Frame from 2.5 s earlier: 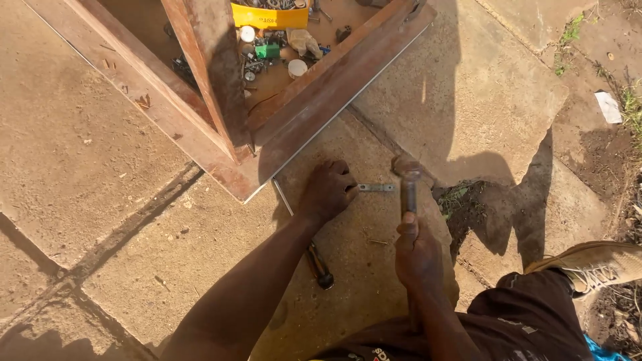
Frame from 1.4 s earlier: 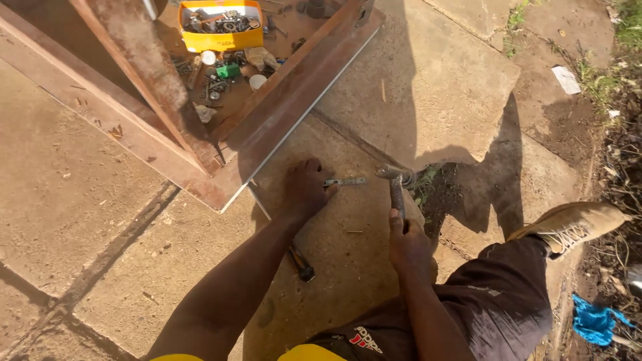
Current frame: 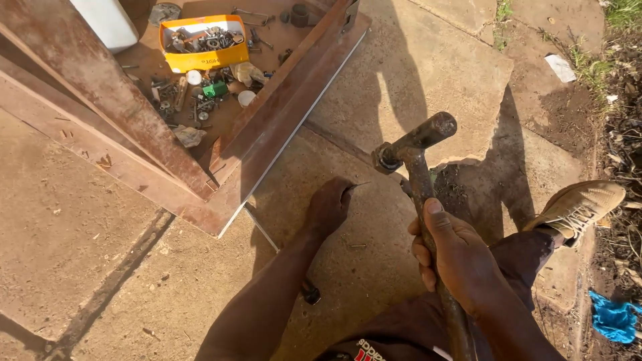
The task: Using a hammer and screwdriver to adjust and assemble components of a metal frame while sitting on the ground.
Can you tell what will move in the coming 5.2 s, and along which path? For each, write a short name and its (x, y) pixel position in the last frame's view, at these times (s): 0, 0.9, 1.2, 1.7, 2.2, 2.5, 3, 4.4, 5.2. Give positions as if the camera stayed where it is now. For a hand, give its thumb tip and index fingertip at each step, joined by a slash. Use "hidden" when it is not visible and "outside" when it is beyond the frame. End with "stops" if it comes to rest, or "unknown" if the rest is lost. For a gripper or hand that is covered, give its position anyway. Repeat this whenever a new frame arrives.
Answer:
metal hammer with pipe handle: (424, 196) (413, 230) (416, 243) (377, 230) (374, 205) (365, 217) (370, 211) (321, 190) (323, 183)
small metal strip with holes: (356, 186) (352, 169) (346, 204) (330, 196) (333, 194) (324, 191) (325, 187) (284, 161) (293, 172)
left hand: (350, 191)/(351, 185) (347, 189)/(349, 177) (336, 206)/(337, 202) (320, 195)/(308, 209) (317, 191)/(303, 201) (311, 187)/(302, 195) (309, 182)/(305, 196) (276, 152)/(265, 157) (280, 155)/(266, 159)
right hand: (437, 201)/(413, 234) (415, 239)/(401, 262) (414, 248)/(401, 269) (381, 232)/(371, 258) (384, 211)/(369, 231) (373, 214)/(363, 234) (380, 213)/(367, 232) (329, 197)/(315, 219) (328, 190)/(315, 212)

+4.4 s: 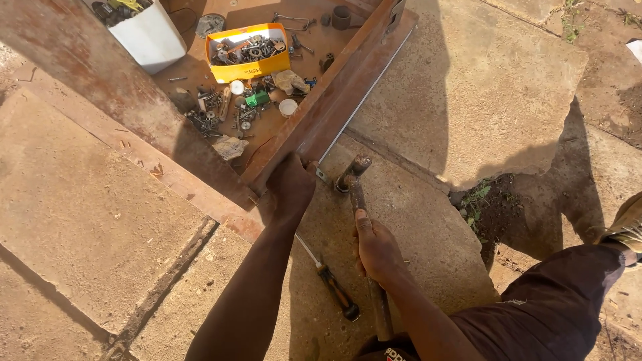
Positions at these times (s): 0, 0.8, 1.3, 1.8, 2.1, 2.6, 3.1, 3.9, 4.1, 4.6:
metal hammer with pipe handle: (360, 208) (363, 201) (360, 201) (358, 203) (400, 228) (447, 243) (420, 214) (403, 215) (404, 289) (436, 203)
small metal strip with holes: (322, 175) (331, 186) (328, 184) (323, 177) (333, 188) (370, 182) (363, 189) stops
left hand: (314, 166)/(304, 171) (318, 168)/(304, 172) (319, 171)/(306, 174) (316, 169)/(306, 175) (319, 171)/(309, 176) (365, 189)/(366, 179) (366, 193)/(365, 187) (364, 193)/(365, 186) (365, 193)/(367, 182) (361, 196)/(365, 182)
right hand: (369, 216)/(354, 237) (369, 210)/(354, 231) (369, 211)/(353, 233) (368, 213)/(358, 235) (405, 237)/(388, 259) (437, 254)/(430, 267) (424, 228)/(428, 233) (411, 228)/(419, 213) (412, 290)/(413, 276) (447, 221)/(420, 227)

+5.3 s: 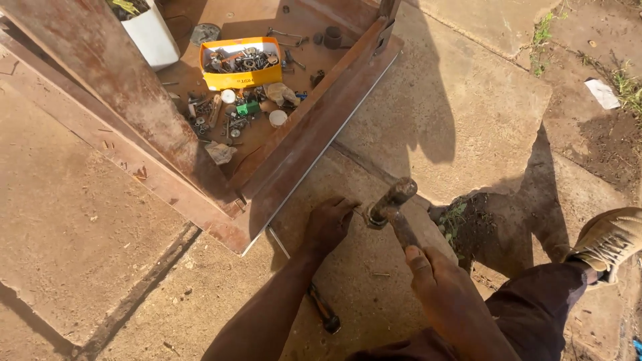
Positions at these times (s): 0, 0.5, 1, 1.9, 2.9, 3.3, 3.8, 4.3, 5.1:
metal hammer with pipe handle: (407, 239) (404, 235) (423, 219) (410, 216) (448, 241) (431, 272) (432, 286) (413, 299) (414, 293)
small metal strip with holes: (351, 210) (344, 198) (353, 211) (358, 215) (357, 217) (357, 199) (336, 224) (247, 265) (249, 229)
left hand: (351, 214)/(356, 204) (349, 209)/(345, 202) (351, 215)/(356, 204) (356, 215)/(356, 211) (362, 221)/(365, 199) (362, 219)/(360, 202) (342, 227)/(348, 220) (240, 259)/(243, 246) (246, 238)/(219, 218)
right hand: (416, 249)/(410, 270) (405, 247)/(409, 257) (426, 232)/(416, 251) (428, 219)/(424, 230) (456, 247)/(440, 264) (430, 280)/(428, 298) (441, 286)/(421, 296) (405, 302)/(425, 331) (268, 220)/(262, 218)

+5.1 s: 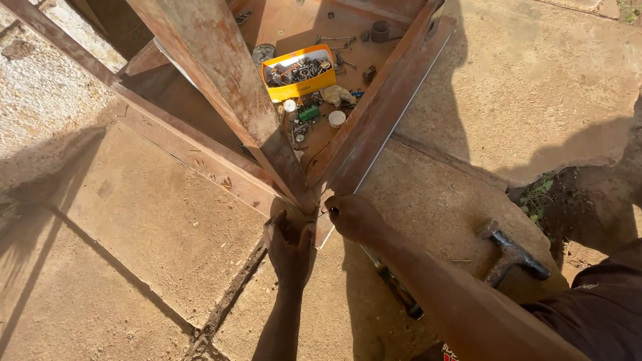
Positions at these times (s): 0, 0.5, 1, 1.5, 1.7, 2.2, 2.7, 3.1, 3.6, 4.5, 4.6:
metal hammer with pipe handle: (499, 273) (499, 273) (499, 273) (499, 273) (499, 273) (494, 280) (520, 246) (515, 213) (462, 208) (436, 207) (435, 204)
small metal strip with holes: (315, 218) (311, 208) (310, 209) (313, 210) (318, 209) (306, 220) (400, 215) (421, 203) (419, 202) (415, 200) (412, 197)
left hand: (313, 226)/(287, 210) (314, 213)/(291, 208) (301, 216)/(293, 207) (300, 218)/(294, 207) (303, 214)/(298, 213) (303, 219)/(292, 212) (387, 216)/(382, 205) (406, 189)/(398, 198) stops
right hand: (331, 208)/(325, 207) (328, 201)/(330, 195) (334, 211)/(327, 199) (327, 203)/(332, 200) (337, 211)/(337, 201) (499, 258)/(515, 295) (520, 242)/(527, 245) (508, 209)/(518, 192) (456, 210)/(464, 189) (436, 216)/(443, 193) (438, 214)/(445, 191)

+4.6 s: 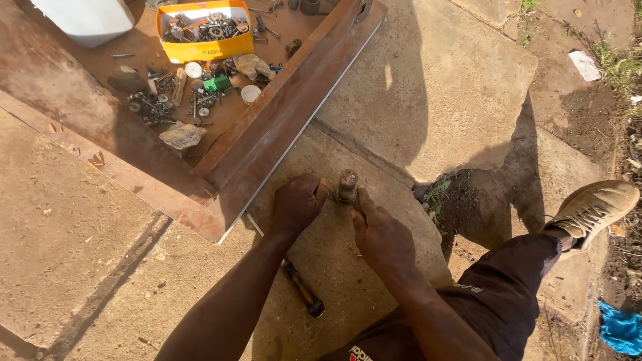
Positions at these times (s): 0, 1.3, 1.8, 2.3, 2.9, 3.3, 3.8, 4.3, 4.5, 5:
metal hammer with pipe handle: (354, 204) (431, 271) (422, 301) (461, 340) (481, 312) (482, 296) (485, 284) (473, 258) (468, 249) (453, 234)
small metal strip with holes: (333, 195) (361, 200) (356, 210) (435, 275) outside outside (557, 346) (562, 317) (565, 301) (558, 252)
left hand: (327, 182)/(318, 197) (350, 203)/(361, 194) (335, 213)/(343, 198) (418, 291)/(429, 261) outside outside/(557, 340) (548, 353)/(568, 321) (557, 301)/(568, 271) (558, 283)/(563, 255) (552, 246)/(559, 231)
right hand: (357, 214)/(365, 190) (432, 264)/(437, 251) (426, 258)/(427, 261) (474, 292)/(447, 275) outside outside outside (585, 312)/(547, 316) (577, 288)/(560, 286) (579, 220)/(551, 225)

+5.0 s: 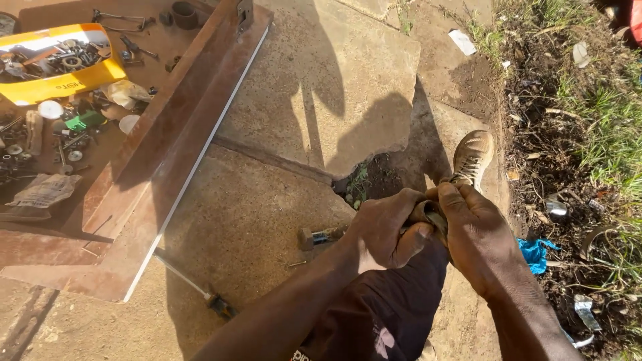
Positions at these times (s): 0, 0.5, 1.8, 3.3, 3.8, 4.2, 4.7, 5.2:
metal hammer with pipe handle: (341, 234) (341, 202) (348, 137) (373, 289) (394, 307) (404, 327) outside outside
small metal strip with holes: (437, 222) (437, 223) hidden (439, 332) (441, 336) (500, 327) (413, 310) (346, 323)
left hand: (423, 225)/(429, 206) (421, 220)/(419, 208) (395, 156)/(407, 187) (438, 318)/(424, 309) (445, 316)/(433, 320) (433, 335)/(421, 345) (406, 328)/(438, 317) (337, 311)/(345, 309)
right hand: (446, 189)/(429, 196) (444, 191)/(418, 200) (461, 235)/(446, 226) (461, 327)/(425, 360) (460, 333)/outside (534, 358)/(482, 353) (413, 340)/(388, 332) (369, 334)/(364, 316)

